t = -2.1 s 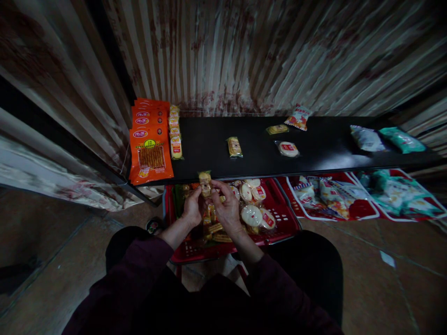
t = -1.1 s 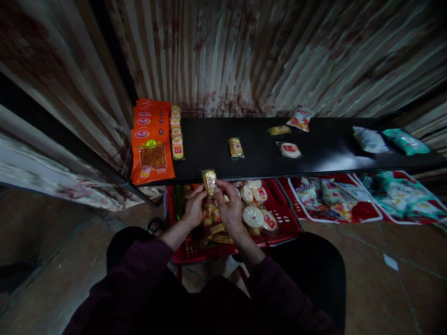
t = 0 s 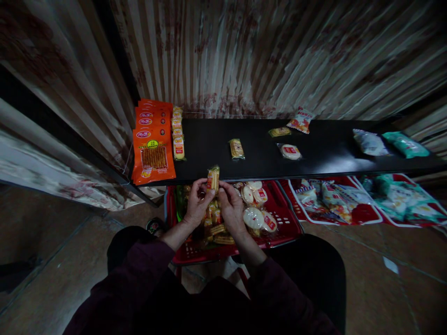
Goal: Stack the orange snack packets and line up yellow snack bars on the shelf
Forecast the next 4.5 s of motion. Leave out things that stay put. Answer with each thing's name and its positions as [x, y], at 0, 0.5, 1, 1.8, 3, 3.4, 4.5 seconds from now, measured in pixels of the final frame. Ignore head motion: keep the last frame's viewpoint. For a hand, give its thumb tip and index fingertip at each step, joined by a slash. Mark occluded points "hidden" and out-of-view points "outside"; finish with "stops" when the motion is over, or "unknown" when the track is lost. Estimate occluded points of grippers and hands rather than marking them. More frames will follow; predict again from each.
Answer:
yellow snack bar with red label: [213, 180] [208, 178] [203, 171] [187, 156] [182, 155] stops
left hand: [214, 191]/[208, 182] [210, 190]/[205, 179] [201, 188]/[203, 175] [182, 173]/[186, 162] [180, 173]/[182, 162] [180, 173]/[182, 162] [165, 172]/[169, 164]
right hand: [222, 189]/[217, 183] [214, 187]/[211, 180] [209, 179]/[205, 173] [190, 165]/[188, 159] [187, 163]/[186, 158] [185, 163]/[184, 157] [177, 187]/[170, 177]

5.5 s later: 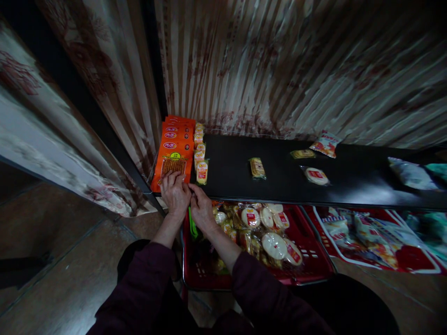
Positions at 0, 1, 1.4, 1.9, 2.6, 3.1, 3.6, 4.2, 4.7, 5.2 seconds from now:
left hand: [182, 184]/[187, 177] [177, 171]/[180, 162] [177, 171]/[178, 161] [177, 169]/[180, 161] [177, 168]/[179, 162] [177, 168]/[179, 162] [178, 168]/[180, 162] [178, 168]/[180, 162] [175, 167]/[177, 162] [180, 166]/[181, 161]
right hand: [194, 198]/[186, 186] [179, 176]/[184, 167] [175, 170]/[184, 162] [176, 163]/[182, 157] [175, 163]/[184, 157] [175, 161]/[183, 156] [176, 160]/[183, 154] [176, 161]/[185, 157] [175, 161]/[183, 156] [178, 163]/[181, 150]

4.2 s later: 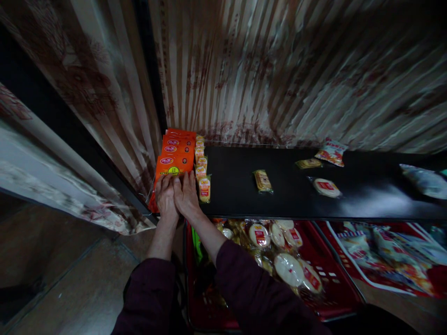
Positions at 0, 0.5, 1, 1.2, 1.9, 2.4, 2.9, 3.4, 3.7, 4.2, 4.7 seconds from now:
left hand: [178, 185]/[180, 178] [175, 184]/[177, 178] [180, 184]/[181, 178] [187, 183]/[186, 173] [206, 189]/[201, 171] [205, 186]/[201, 169] [205, 186]/[205, 172] [204, 186]/[201, 171] [203, 186]/[200, 171] [204, 184]/[198, 171] [201, 186]/[195, 173]
right hand: [176, 179]/[185, 173] [175, 179]/[183, 172] [178, 183]/[181, 167] [206, 178]/[207, 163] [217, 165]/[212, 161] [215, 165]/[211, 160] [220, 170]/[214, 165] [216, 165]/[210, 161] [214, 165]/[209, 162] [216, 166]/[213, 162] [215, 169]/[209, 164]

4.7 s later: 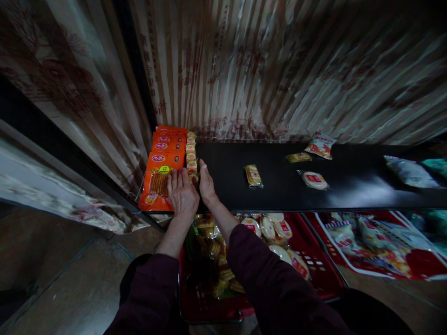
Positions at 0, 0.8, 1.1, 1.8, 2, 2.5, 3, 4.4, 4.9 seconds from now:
yellow snack bar with red label: [194, 179] [190, 188] stops
left hand: [190, 182]/[185, 169] [209, 206]/[216, 204] [224, 230]/[226, 227] [222, 260]/[232, 260] [217, 265]/[223, 267] [218, 266]/[223, 265] [218, 263]/[226, 258] [219, 245]/[226, 241] [217, 239]/[221, 236]
right hand: [205, 165]/[200, 161] [227, 187]/[217, 174] [233, 212]/[219, 198] [232, 236]/[218, 238] [226, 250]/[219, 251] [234, 261]/[226, 256] [234, 262]/[223, 254] [225, 260]/[221, 246] [223, 260]/[220, 257]

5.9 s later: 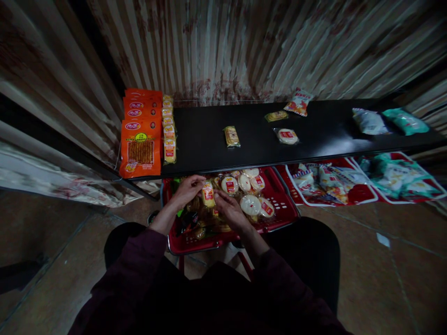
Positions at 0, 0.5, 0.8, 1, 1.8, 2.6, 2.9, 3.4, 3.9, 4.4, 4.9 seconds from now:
yellow snack bar with red label: [208, 194] [213, 182] [213, 177] [213, 174] [211, 168] [213, 159] [211, 160] [207, 155] [208, 153] [208, 148] [203, 148]
left hand: [206, 183]/[207, 182] [211, 170]/[211, 170] [209, 164]/[211, 163] [209, 162]/[210, 160] [204, 161]/[205, 161] [216, 161]/[215, 156] [212, 160]/[213, 155] [207, 156]/[208, 153] [207, 151]/[209, 151] [207, 149]/[206, 146] [206, 149]/[200, 149]
right hand: [215, 196]/[211, 192] [222, 187]/[218, 181] [222, 181]/[219, 176] [221, 179]/[218, 173] [215, 173]/[214, 165] [211, 175]/[216, 157] [214, 173]/[216, 157] [216, 169]/[214, 157] [215, 165]/[214, 154] [214, 161]/[214, 147] [207, 162]/[208, 149]

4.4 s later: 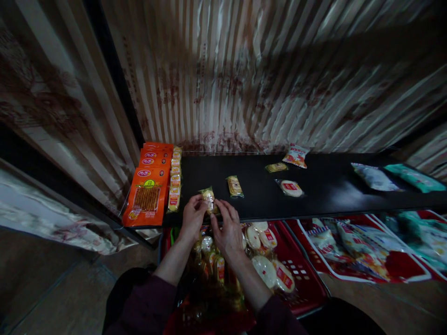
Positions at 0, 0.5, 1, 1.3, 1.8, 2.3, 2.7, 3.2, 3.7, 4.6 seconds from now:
yellow snack bar with red label: [209, 200] [205, 200] [201, 198] [190, 195] [175, 201] [174, 201] [175, 198] [175, 193] stops
left hand: [209, 201]/[207, 198] [207, 201]/[201, 200] [198, 201]/[198, 198] [186, 202]/[189, 198] [171, 209]/[173, 203] [171, 209]/[171, 198] [173, 205]/[171, 191] [174, 200]/[173, 189] [173, 199]/[172, 187] [172, 202]/[173, 191]
right hand: [215, 214]/[215, 199] [208, 216]/[209, 201] [202, 209]/[203, 198] [195, 203]/[192, 198] [180, 208]/[179, 201] [181, 208]/[180, 197] [180, 204]/[182, 192] [179, 196]/[179, 185] stops

